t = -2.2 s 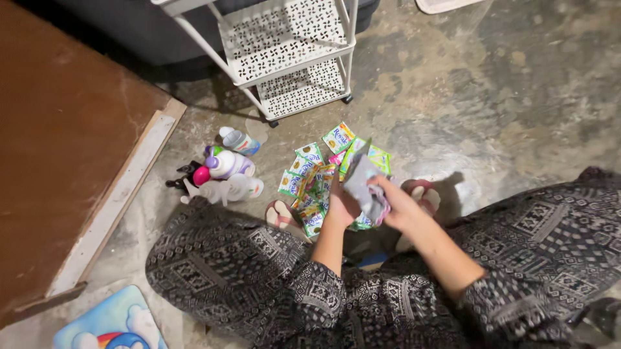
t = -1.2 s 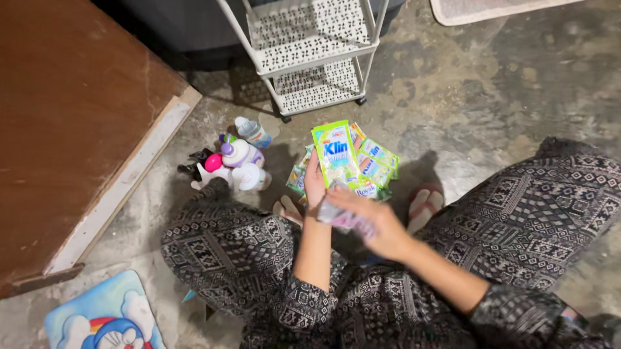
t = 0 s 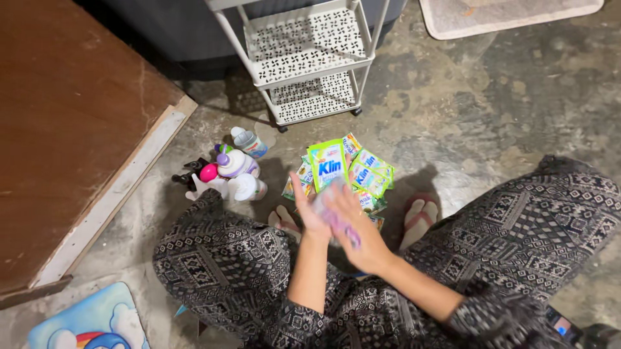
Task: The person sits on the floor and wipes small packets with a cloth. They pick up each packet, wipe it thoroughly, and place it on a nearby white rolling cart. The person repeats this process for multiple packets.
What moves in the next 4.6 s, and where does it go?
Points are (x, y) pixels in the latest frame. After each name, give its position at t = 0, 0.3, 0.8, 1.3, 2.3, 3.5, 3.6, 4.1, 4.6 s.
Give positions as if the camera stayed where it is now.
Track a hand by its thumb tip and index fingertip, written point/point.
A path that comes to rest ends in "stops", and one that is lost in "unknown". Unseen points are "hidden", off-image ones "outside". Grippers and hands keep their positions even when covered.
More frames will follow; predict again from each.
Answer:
gray and purple cloth: (335, 213) (357, 161) (346, 157) (341, 205) (372, 158) (335, 217) (348, 192) (381, 203) (407, 143)
green Klin packet: (329, 167) (349, 188) (343, 187) (338, 173) (368, 191) (341, 176) (344, 185) (351, 181) (353, 183)
left hand: (291, 177)/(341, 160) (319, 176)/(357, 165) (309, 176)/(347, 164) (302, 179)/(347, 170) (339, 179)/(375, 169) (311, 178)/(342, 166) (314, 181)/(347, 169) (318, 175)/(358, 165) (327, 180)/(350, 164)
right hand: (334, 219)/(330, 188) (351, 172)/(354, 140) (341, 168)/(340, 139) (343, 219)/(340, 187) (368, 169)/(374, 138) (360, 229)/(335, 201) (365, 202)/(352, 172) (386, 216)/(381, 183) (397, 150)/(397, 142)

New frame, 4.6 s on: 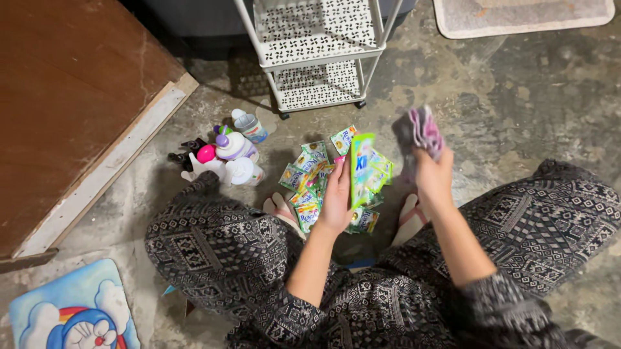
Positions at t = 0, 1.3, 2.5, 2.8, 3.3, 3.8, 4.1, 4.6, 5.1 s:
gray and purple cloth: (422, 136) (344, 200) (357, 206) (342, 237) (349, 196) (363, 249) (350, 204) (333, 214) (336, 225)
green Klin packet: (362, 171) (357, 170) (345, 181) (341, 180) (361, 185) (349, 181) (355, 178) (352, 181) (352, 188)
left hand: (337, 165)/(360, 151) (337, 156)/(352, 135) (323, 162)/(343, 143) (319, 162)/(336, 141) (337, 168)/(360, 151) (316, 153)/(356, 137) (327, 157)/(355, 136) (321, 160)/(359, 146) (319, 163)/(358, 150)
right hand: (411, 142)/(412, 134) (354, 213)/(336, 189) (361, 228)/(348, 194) (353, 255)/(337, 223) (369, 212)/(349, 177) (383, 254)/(362, 224) (372, 221)/(351, 193) (353, 231)/(335, 199) (353, 244)/(332, 212)

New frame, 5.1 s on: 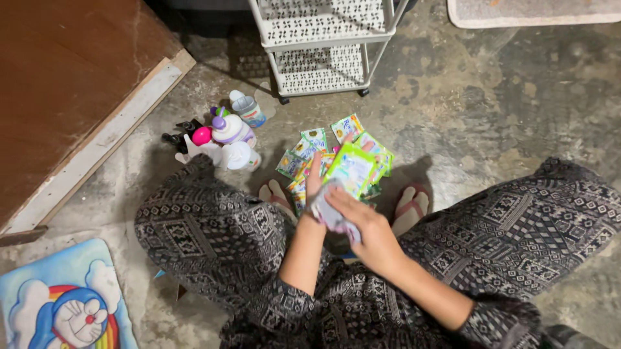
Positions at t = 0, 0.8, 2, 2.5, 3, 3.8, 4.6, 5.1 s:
gray and purple cloth: (332, 209) (374, 170) (329, 206) (326, 188) (360, 161) (350, 169) (336, 214) (399, 171)
green Klin packet: (349, 173) (361, 182) (347, 168) (347, 164) (348, 182) (348, 191) (342, 170) (376, 156)
left hand: (316, 146)/(357, 133) (333, 145)/(369, 134) (313, 143)/(358, 132) (310, 143)/(357, 135) (323, 143)/(362, 139) (329, 151)/(361, 142) (305, 143)/(354, 128) (368, 145)/(348, 102)
right hand: (349, 230)/(329, 196) (384, 189)/(377, 155) (347, 225)/(330, 190) (347, 207)/(329, 169) (370, 182)/(361, 146) (363, 185)/(350, 149) (358, 231)/(333, 201) (384, 161)/(375, 150)

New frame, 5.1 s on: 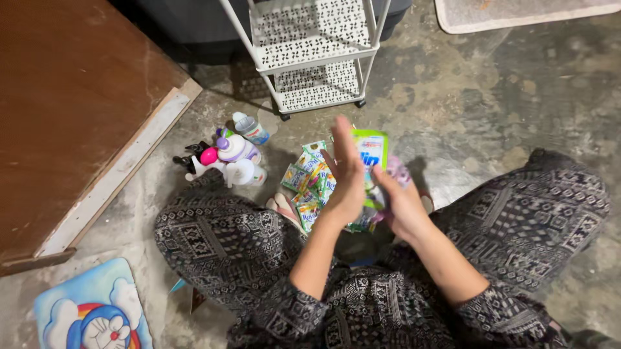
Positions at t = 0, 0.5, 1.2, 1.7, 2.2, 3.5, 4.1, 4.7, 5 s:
gray and purple cloth: (395, 177) (411, 108) outside outside (403, 50) (371, 186) (394, 150) (348, 188) (346, 208)
green Klin packet: (370, 165) (329, 75) outside outside hidden hidden hidden hidden hidden
green Klin packet: (376, 180) (376, 180) (376, 180) (376, 180) (376, 180) (351, 160) (357, 185) (352, 185) (349, 185)
left hand: (359, 156)/(340, 118) (321, 91)/(328, 87) outside outside (398, 96)/(404, 62) (328, 158)/(353, 156) (331, 158)/(364, 141) (320, 164)/(356, 149) (317, 167)/(353, 152)
right hand: (379, 170)/(370, 160) (432, 60)/(409, 78) outside outside (401, 68)/(392, 64) (369, 181)/(366, 173) (400, 168)/(392, 137) (356, 203)/(346, 177) (347, 221)/(344, 193)

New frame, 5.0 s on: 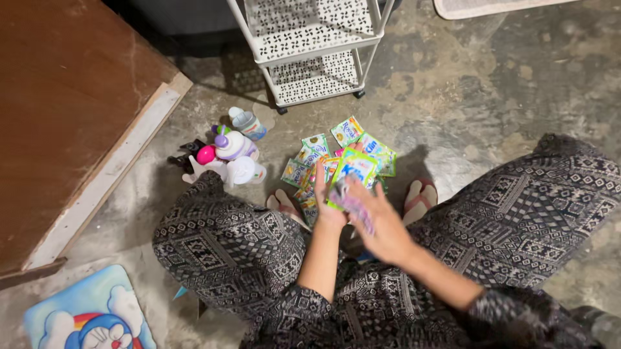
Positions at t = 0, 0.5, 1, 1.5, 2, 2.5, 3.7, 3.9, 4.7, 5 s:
gray and purple cloth: (349, 203) (332, 211) (337, 208) (352, 191) (351, 173) (346, 229) (359, 225) (389, 191) (415, 157) (339, 225)
green Klin packet: (351, 178) (350, 175) (335, 167) (342, 177) (348, 191) (344, 180) (360, 168) (370, 162) (342, 183) (348, 181)
left hand: (317, 160)/(355, 143) (318, 158)/(350, 142) (296, 160)/(328, 131) (311, 162)/(344, 138) (327, 162)/(360, 150) (307, 166)/(349, 145) (354, 163)/(338, 137) (367, 171)/(335, 143) (323, 157)/(350, 138) (313, 163)/(357, 146)
right hand: (350, 216)/(346, 187) (336, 223)/(323, 201) (341, 221)/(329, 196) (349, 209)/(347, 175) (351, 189)/(348, 156) (348, 248)/(338, 212) (367, 204)/(354, 202) (378, 175)/(368, 169) (410, 177)/(405, 170) (338, 236)/(330, 203)

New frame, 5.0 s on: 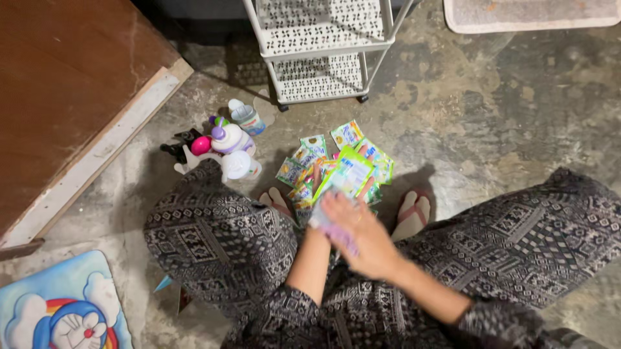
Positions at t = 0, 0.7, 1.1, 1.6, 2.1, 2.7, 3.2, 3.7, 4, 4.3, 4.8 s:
gray and purple cloth: (332, 223) (348, 173) (347, 167) (345, 176) (357, 162) (318, 213) (369, 151) (378, 163) (395, 144) (361, 200) (371, 139)
green Klin packet: (345, 178) (344, 193) (341, 192) (329, 179) (346, 189) (340, 175) (350, 194) (345, 190) (360, 150) (339, 161) (359, 189)
left hand: (310, 157)/(355, 143) (337, 158)/(367, 149) (331, 160)/(354, 150) (309, 154)/(339, 131) (317, 161)/(354, 147) (317, 155)/(344, 137) (330, 159)/(363, 158) (325, 153)/(361, 162) (313, 156)/(330, 146) (310, 146)/(349, 142) (333, 159)/(369, 155)
right hand: (331, 234)/(325, 199) (345, 188)/(337, 163) (345, 182)/(337, 151) (340, 194)/(348, 155) (346, 176)/(359, 146) (315, 233)/(304, 202) (368, 150)/(366, 137) (366, 167)/(364, 159) (381, 156)/(379, 150) (365, 204)/(354, 180) (372, 144)/(371, 122)

